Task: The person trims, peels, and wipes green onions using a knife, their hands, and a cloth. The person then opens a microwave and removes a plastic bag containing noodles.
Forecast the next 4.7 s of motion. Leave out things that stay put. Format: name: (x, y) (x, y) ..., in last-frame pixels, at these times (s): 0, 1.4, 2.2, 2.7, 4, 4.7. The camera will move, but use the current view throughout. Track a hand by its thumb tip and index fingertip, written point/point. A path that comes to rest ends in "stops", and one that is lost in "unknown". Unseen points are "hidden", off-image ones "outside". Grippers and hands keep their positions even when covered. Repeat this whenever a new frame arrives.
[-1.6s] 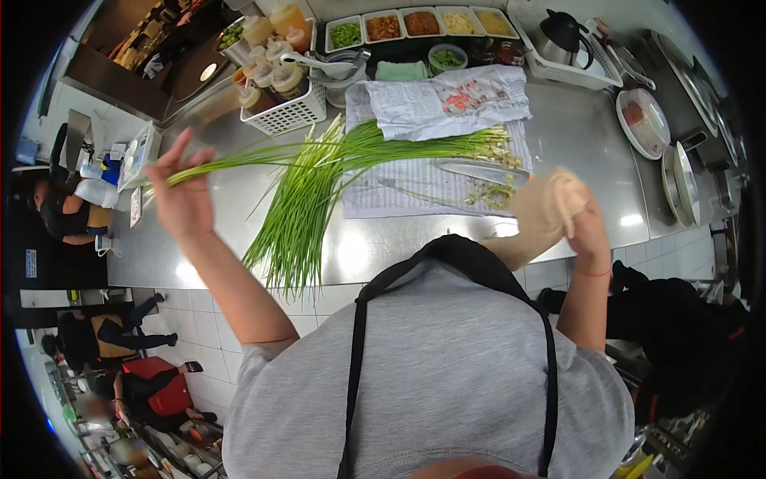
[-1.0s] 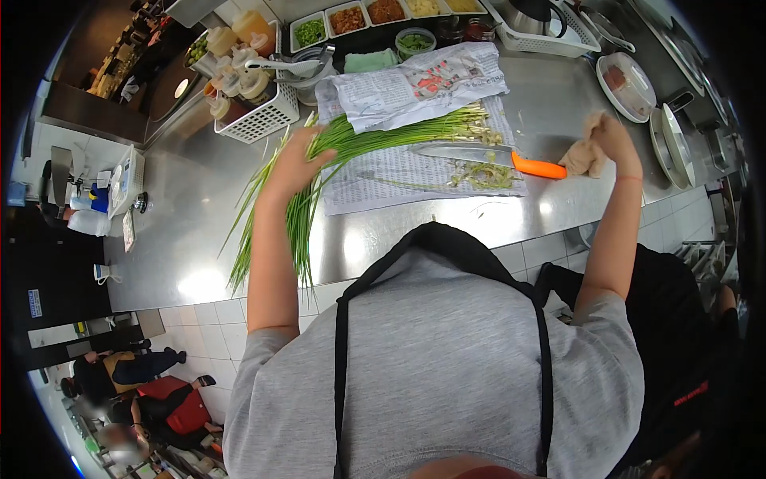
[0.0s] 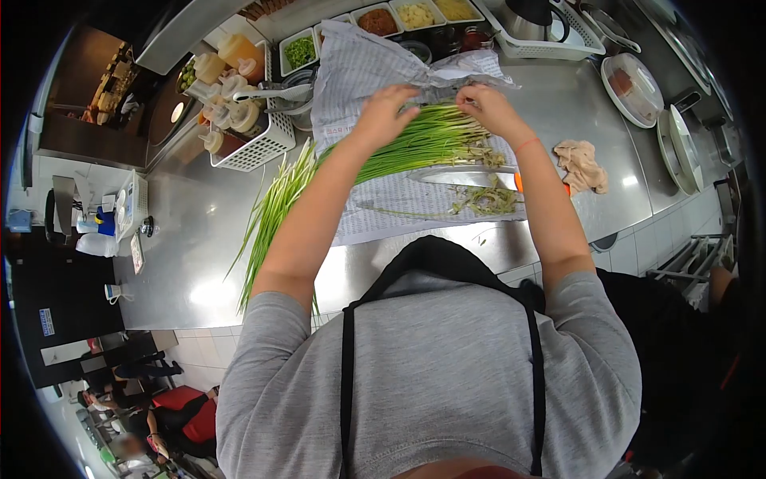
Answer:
newspaper sheet: (389, 77) (403, 126) stops
small bunch of green onions: (419, 109) (422, 181) (403, 211) (404, 230) (397, 213) (380, 217)
left hand: (415, 112)/(412, 95) (437, 195)/(436, 179) (417, 184)/(430, 200) (423, 212)/(433, 214) (404, 217)/(413, 207) (377, 227)/(379, 211)
right hand: (464, 107)/(463, 105) (460, 130)/(455, 132) (450, 193)/(447, 187) (455, 216)/(447, 209) (426, 191)/(428, 189) (519, 189)/(518, 167)

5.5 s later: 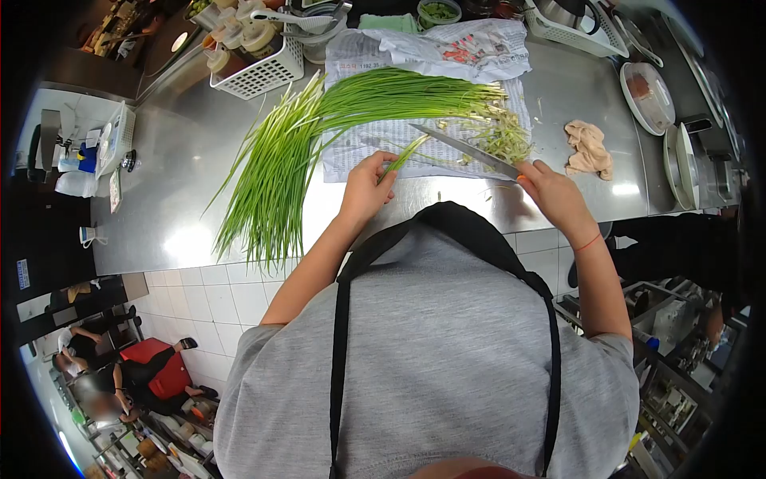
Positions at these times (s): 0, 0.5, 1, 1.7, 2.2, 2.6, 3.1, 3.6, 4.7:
orange-handled knife: (485, 158) (482, 161) (487, 133) (525, 145) stops
small bunch of green onions: (394, 165) (400, 171) (410, 140) (418, 132) (416, 131) (414, 131) (383, 128) (382, 127) (402, 154)
left hand: (395, 175)/(396, 162) (399, 183)/(399, 168) (413, 143)/(413, 131) (421, 129)/(421, 126) (422, 138)/(416, 128) (420, 141)/(411, 127) (391, 134)/(387, 134) (392, 127)/(395, 128) (412, 132)/(415, 153)
right hand: (523, 182)/(522, 168) (516, 186)/(517, 172) (493, 139)/(491, 107) (445, 125)/(468, 79) (448, 131)/(450, 120) (442, 132)/(447, 129) (524, 99)/(524, 99) (472, 104)/(470, 98) (438, 135)/(440, 126)

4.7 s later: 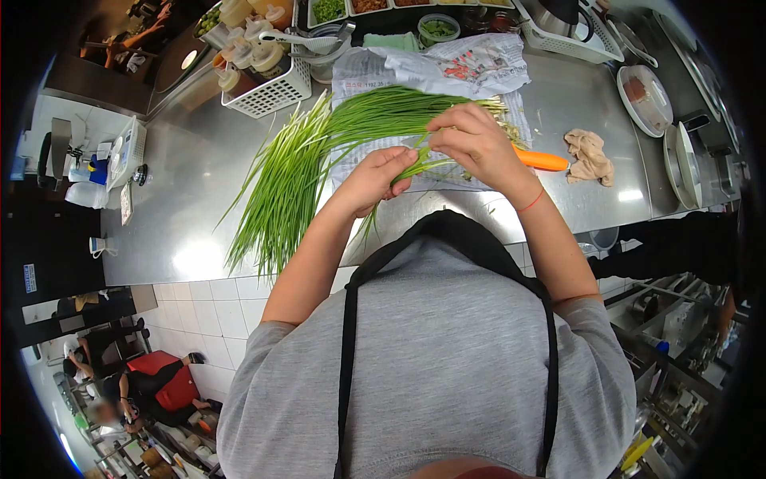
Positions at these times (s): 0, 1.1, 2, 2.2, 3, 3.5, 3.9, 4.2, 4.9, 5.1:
beige cloth: (589, 157) (589, 157) (589, 157) (589, 157) (584, 158) (618, 129) (400, 147) (451, 133) (444, 147) (467, 116)
small bunch of green onions: (407, 170) (415, 158) (415, 164) (420, 161) (393, 144) (410, 129) (434, 130) (446, 133) (441, 124) (437, 149)
left hand: (416, 148)/(419, 168) (419, 160)/(412, 169) (419, 159)/(417, 162) (423, 163)/(422, 167) (394, 152)/(397, 155) (417, 135)/(420, 141) (442, 152)/(444, 135) (435, 154)/(439, 144) (434, 151)/(440, 137) (430, 163)/(433, 154)
right hand: (440, 150)/(442, 142) (439, 161)/(443, 155) (442, 155)/(443, 147) (444, 149)/(444, 142) (571, 129)/(577, 122) (655, 138)/(640, 114) (443, 140)/(441, 118) (463, 116)/(459, 104) (443, 155)/(443, 116) (488, 107)/(475, 86)

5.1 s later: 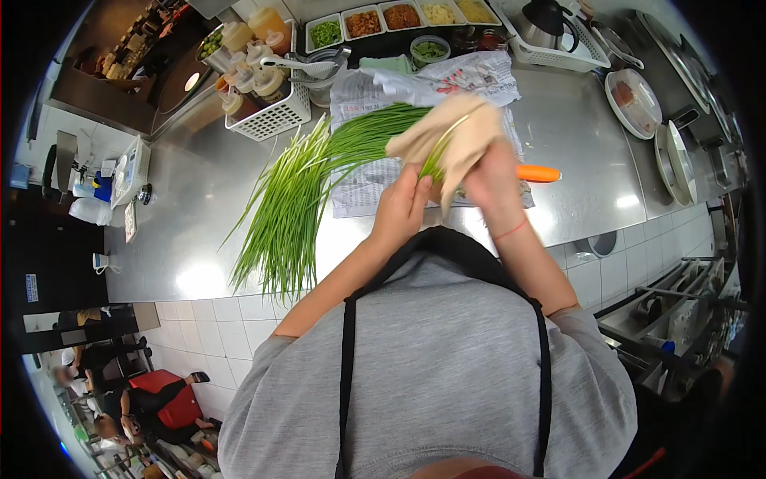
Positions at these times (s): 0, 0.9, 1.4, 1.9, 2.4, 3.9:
beige cloth: (455, 135) (440, 178) (488, 132) (444, 192) (453, 167) (457, 163)
small bunch of green onions: (430, 168) (434, 156) (401, 169) (414, 160) (423, 174) (424, 174)
left hand: (424, 181)/(427, 173) (426, 174)/(429, 163) (404, 182)/(407, 183) (411, 172)/(410, 165) (419, 185)/(417, 176) (421, 184)/(418, 177)
right hand: (476, 125)/(464, 106) (424, 154)/(399, 153) (520, 108)/(485, 91) (433, 167)/(412, 166) (453, 131)/(425, 126) (468, 151)/(449, 140)

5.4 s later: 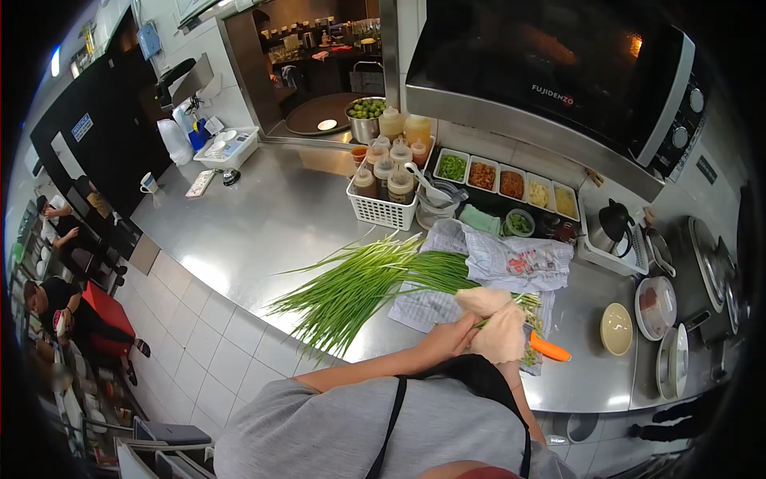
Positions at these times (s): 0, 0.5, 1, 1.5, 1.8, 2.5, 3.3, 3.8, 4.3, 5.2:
beige cloth: (494, 325) (484, 327) (533, 311) (499, 326) (524, 325) (513, 338) (540, 355) (588, 354) (574, 334) (574, 322)
small bunch of green onions: (479, 323) (489, 307) (468, 280) (489, 292) (500, 291) (475, 302) (445, 275) (330, 193) hidden hidden
left hand: (473, 330)/(474, 323) (481, 315)/(481, 309) (470, 290)/(470, 292) (475, 304)/(481, 299) (482, 303)/(482, 284) (488, 292)/(510, 276) (427, 225)/(454, 234) (348, 194)/(354, 187) (464, 293)/(467, 280) (446, 292)/(436, 300)
right hand: (483, 322)/(492, 314) (465, 318)/(469, 300) (501, 296)/(505, 277) (471, 311)/(474, 302) (494, 313)/(500, 307) (477, 330)/(477, 315) (516, 358)/(522, 348) (573, 349)/(584, 337) (573, 311)/(567, 301) (555, 308)/(570, 288)

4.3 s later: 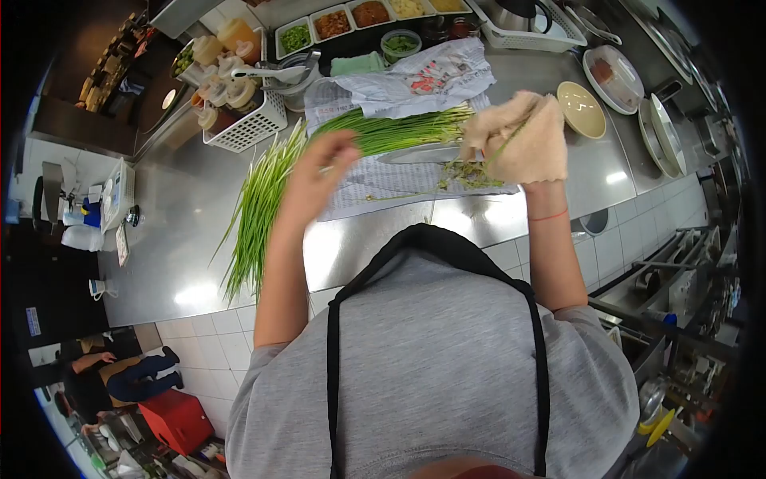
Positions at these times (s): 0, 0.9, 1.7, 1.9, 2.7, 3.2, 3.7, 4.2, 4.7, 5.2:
beige cloth: (522, 139) (492, 120) (532, 139) (542, 136) stops
newspaper sheet: (409, 86) (409, 86) (403, 84) (396, 55) (400, 70) stops
small bunch of green onions: hidden hidden hidden hidden (424, 94) (410, 113) (388, 125) (408, 141) (391, 161) (391, 160)
left hand: (354, 156)/(352, 137) (331, 168)/(330, 183) (398, 115)/(407, 93) (379, 68)/(380, 41) (430, 99)/(428, 91) (427, 114)/(419, 113) (396, 127)/(398, 131) (406, 143)/(417, 154) (409, 142)/(410, 151) (412, 143)/(410, 152)
right hand: (512, 105)/(497, 96) (482, 111)/(487, 76) (541, 128)/(536, 108) (538, 118)/(536, 102) (461, 90)/(461, 84) (451, 107)/(451, 102) (493, 114)/(495, 110) (444, 134)/(440, 120) (432, 149)/(428, 142) (433, 155)/(434, 148)

